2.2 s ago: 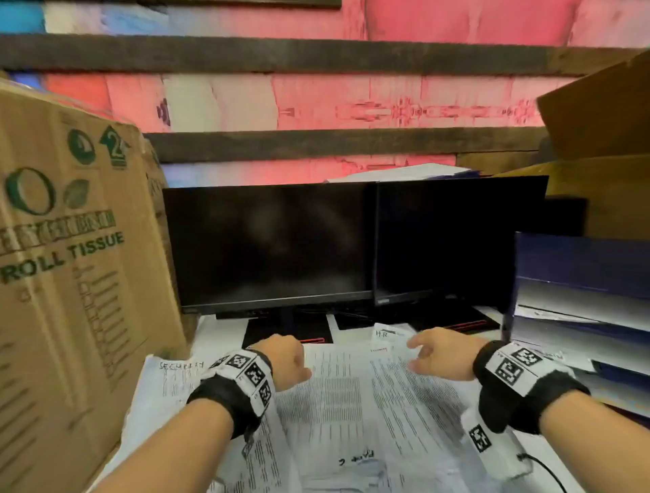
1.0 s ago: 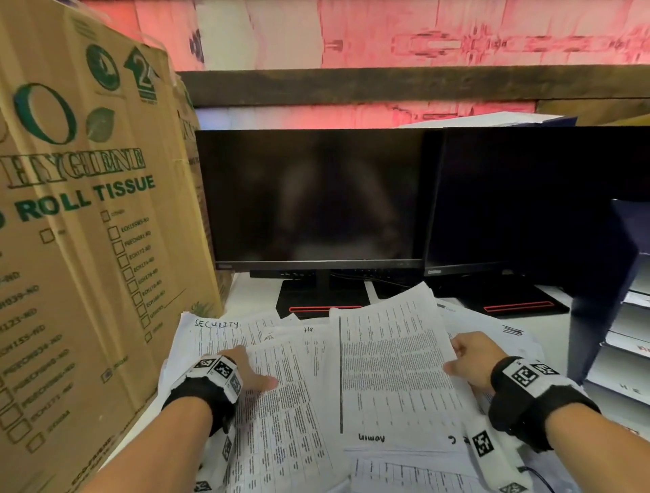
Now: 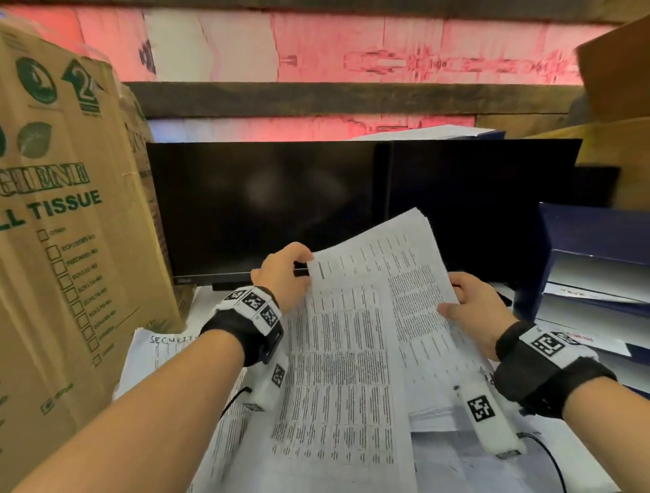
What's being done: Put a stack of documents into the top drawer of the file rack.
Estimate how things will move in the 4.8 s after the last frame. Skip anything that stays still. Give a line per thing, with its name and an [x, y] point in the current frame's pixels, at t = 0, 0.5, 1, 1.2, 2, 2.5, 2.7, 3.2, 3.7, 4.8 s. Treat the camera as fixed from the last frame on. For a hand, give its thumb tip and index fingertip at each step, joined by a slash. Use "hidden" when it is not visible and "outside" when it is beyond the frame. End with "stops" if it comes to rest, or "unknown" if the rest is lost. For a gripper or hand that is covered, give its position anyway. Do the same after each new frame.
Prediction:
paper stack marked Admin, Page 6: [406, 300] [409, 312] [479, 346] [535, 370] [518, 332] [520, 334] [515, 352] [592, 341] outside outside
printed sheets with red Security heading: [330, 381] [342, 415] [369, 416] [412, 403] [426, 369] [434, 370] [434, 378] [481, 386] [567, 478] [575, 450]
left hand: [311, 277]/[312, 261] [322, 391]/[283, 361] [335, 320]/[334, 323] [372, 303]/[378, 303] [341, 294]/[353, 289] [353, 294]/[360, 286] [355, 301]/[365, 297] [382, 295]/[397, 291] [448, 360]/[459, 365] [477, 339]/[479, 339]
right hand: [438, 308]/[434, 282] [449, 343]/[443, 315] [509, 332]/[489, 296] [527, 310]/[491, 264] [536, 342]/[528, 320] [525, 319]/[524, 300] [515, 327]/[506, 313] [617, 351]/[597, 328] outside outside

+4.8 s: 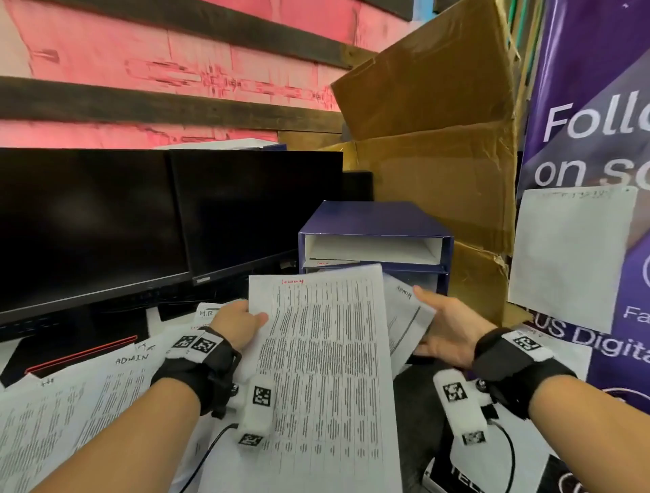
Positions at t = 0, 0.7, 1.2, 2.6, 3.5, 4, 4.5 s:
paper stack marked Admin, Page 6: [404, 320] [415, 309] [422, 293] [367, 281] stops
printed sheets with red Security heading: [317, 376] [340, 374] [364, 369] [342, 424] [368, 386] [365, 352] [355, 342]
left hand: [262, 316]/[264, 316] [279, 313]/[285, 312] [292, 318]/[294, 319] [299, 364]/[296, 366] [323, 348]/[305, 342] [334, 358]/[325, 353] [314, 348]/[322, 348]
right hand: [413, 293]/[395, 300] [411, 304]/[408, 306] [419, 292]/[414, 291] [399, 367]/[402, 376] [423, 392]/[412, 391] [402, 376]/[402, 367] [391, 363]/[382, 352]

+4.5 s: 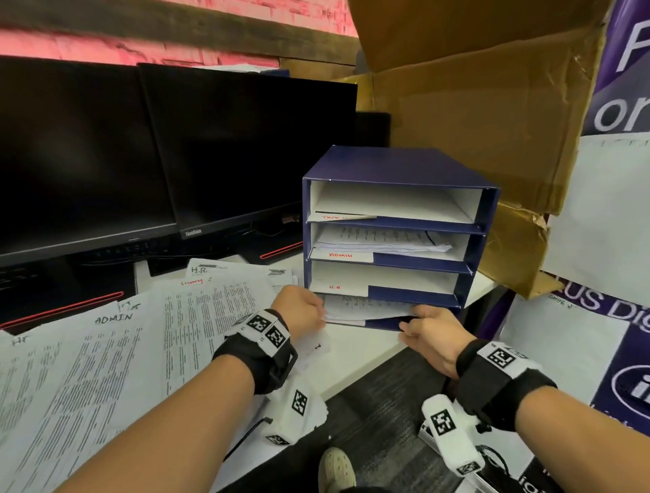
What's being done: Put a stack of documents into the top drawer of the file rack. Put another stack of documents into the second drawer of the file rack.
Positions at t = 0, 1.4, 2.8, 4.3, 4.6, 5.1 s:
printed sheets with red Security 2 heading: [208, 325] [208, 325] [269, 340] [410, 374] [381, 340] [388, 325]
printed sheets headed ADMIN: [96, 386] [96, 386] [138, 285] [255, 281] [246, 280] [255, 282]
left hand: [319, 314]/[328, 315] [112, 346]/[93, 345] [143, 260]/[153, 248] [188, 236]/[193, 227] [173, 237]/[182, 224] [192, 243]/[202, 230]
right hand: [405, 333]/[396, 320] [257, 353]/[252, 320] [337, 304]/[335, 318] [485, 363]/[487, 364] [433, 324]/[437, 320] [430, 322]/[425, 320]

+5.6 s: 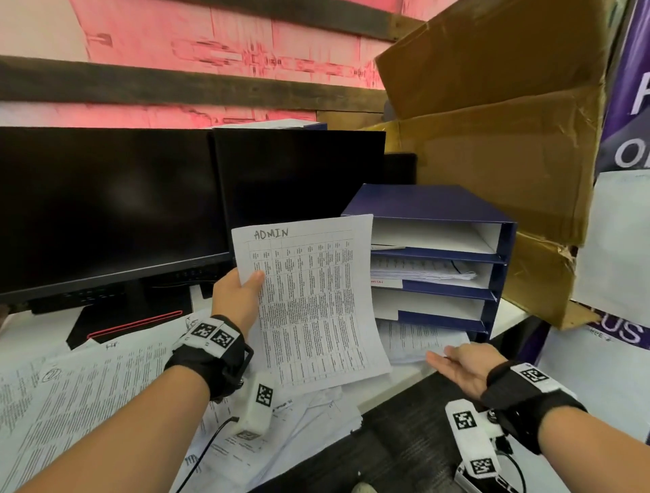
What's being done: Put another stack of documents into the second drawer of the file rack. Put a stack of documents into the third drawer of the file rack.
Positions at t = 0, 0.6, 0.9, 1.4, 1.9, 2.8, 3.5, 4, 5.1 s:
printed sheets headed ADMIN: [310, 305] [346, 322] [384, 363] [418, 355] [420, 320] [444, 324] [414, 273] [412, 271] [412, 267]
left hand: [257, 273]/[262, 264] [290, 274]/[299, 267] [331, 306]/[338, 302] [357, 299]/[364, 301] [364, 298]/[371, 306] [384, 309]/[392, 313] [374, 280]/[356, 263] [360, 288]/[371, 269] [239, 306]/[244, 314]
right hand: [444, 352]/[440, 348] [408, 315]/[395, 321] [444, 340]/[428, 339] [482, 322]/[466, 329] [488, 286]/[471, 295] [511, 332]/[497, 339] [476, 285]/[471, 281] [441, 298]/[444, 271] [331, 328]/[335, 330]

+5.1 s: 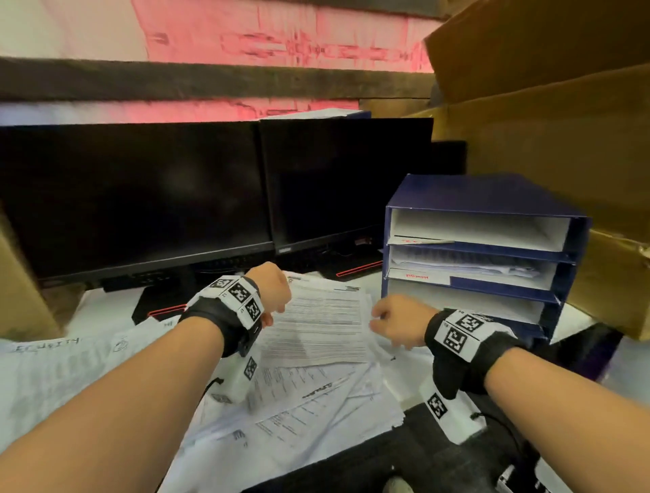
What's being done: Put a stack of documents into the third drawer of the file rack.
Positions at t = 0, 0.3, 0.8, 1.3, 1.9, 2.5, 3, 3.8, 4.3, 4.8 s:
form papers headed H.R.: [317, 323] [296, 316] [288, 295] [282, 284] [296, 301] [312, 289] [273, 261] [284, 271] [330, 277] [412, 350]
printed sheets headed HR: [190, 360] [190, 360] [190, 360] [190, 360] [199, 378] [202, 351] [195, 291] hidden hidden hidden
left hand: [282, 295]/[286, 303] [256, 353]/[243, 354] [229, 310]/[235, 304] [212, 356]/[196, 335] [185, 359]/[142, 340] [150, 302]/[151, 308] [176, 240]/[189, 238] [240, 267]/[223, 250] [281, 270]/[288, 261] [364, 324]/[373, 313]
right hand: [372, 322]/[376, 324] [335, 339]/[346, 337] [323, 314]/[353, 307] [333, 270]/[326, 264] [349, 284]/[340, 278] [363, 270]/[354, 267] [334, 245]/[324, 245] [337, 283]/[353, 253] [388, 294]/[372, 272] [456, 358]/[441, 343]

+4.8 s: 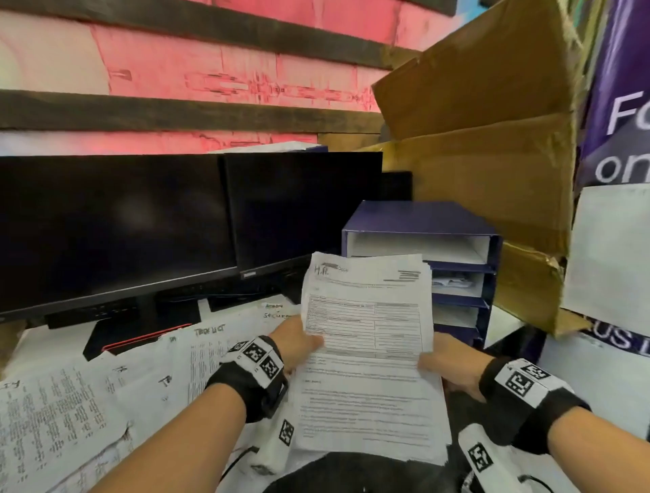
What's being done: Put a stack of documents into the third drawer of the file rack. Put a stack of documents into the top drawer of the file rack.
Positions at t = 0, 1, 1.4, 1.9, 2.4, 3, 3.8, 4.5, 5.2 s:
form papers headed H.R.: [369, 356] [401, 391] [419, 401] [406, 344] [405, 320] [397, 311] stops
paper stack headed Task List: [208, 361] [208, 361] [208, 361] [208, 361] [208, 361] [208, 361] [234, 376] [219, 365] [229, 350]
left hand: [326, 338]/[335, 328] [362, 364]/[366, 357] [372, 374]/[369, 376] [354, 344]/[355, 346] [376, 329]/[362, 309] [357, 326]/[361, 322] [202, 367]/[179, 374] [178, 346]/[172, 339] [167, 379]/[168, 363]
right hand: [409, 361]/[396, 350] [486, 407]/[450, 403] [476, 399]/[454, 391] [462, 329]/[453, 332] [463, 323]/[459, 321] [443, 319]/[437, 320] [275, 372]/[296, 363] [264, 337]/[264, 326] [285, 321]/[279, 311]

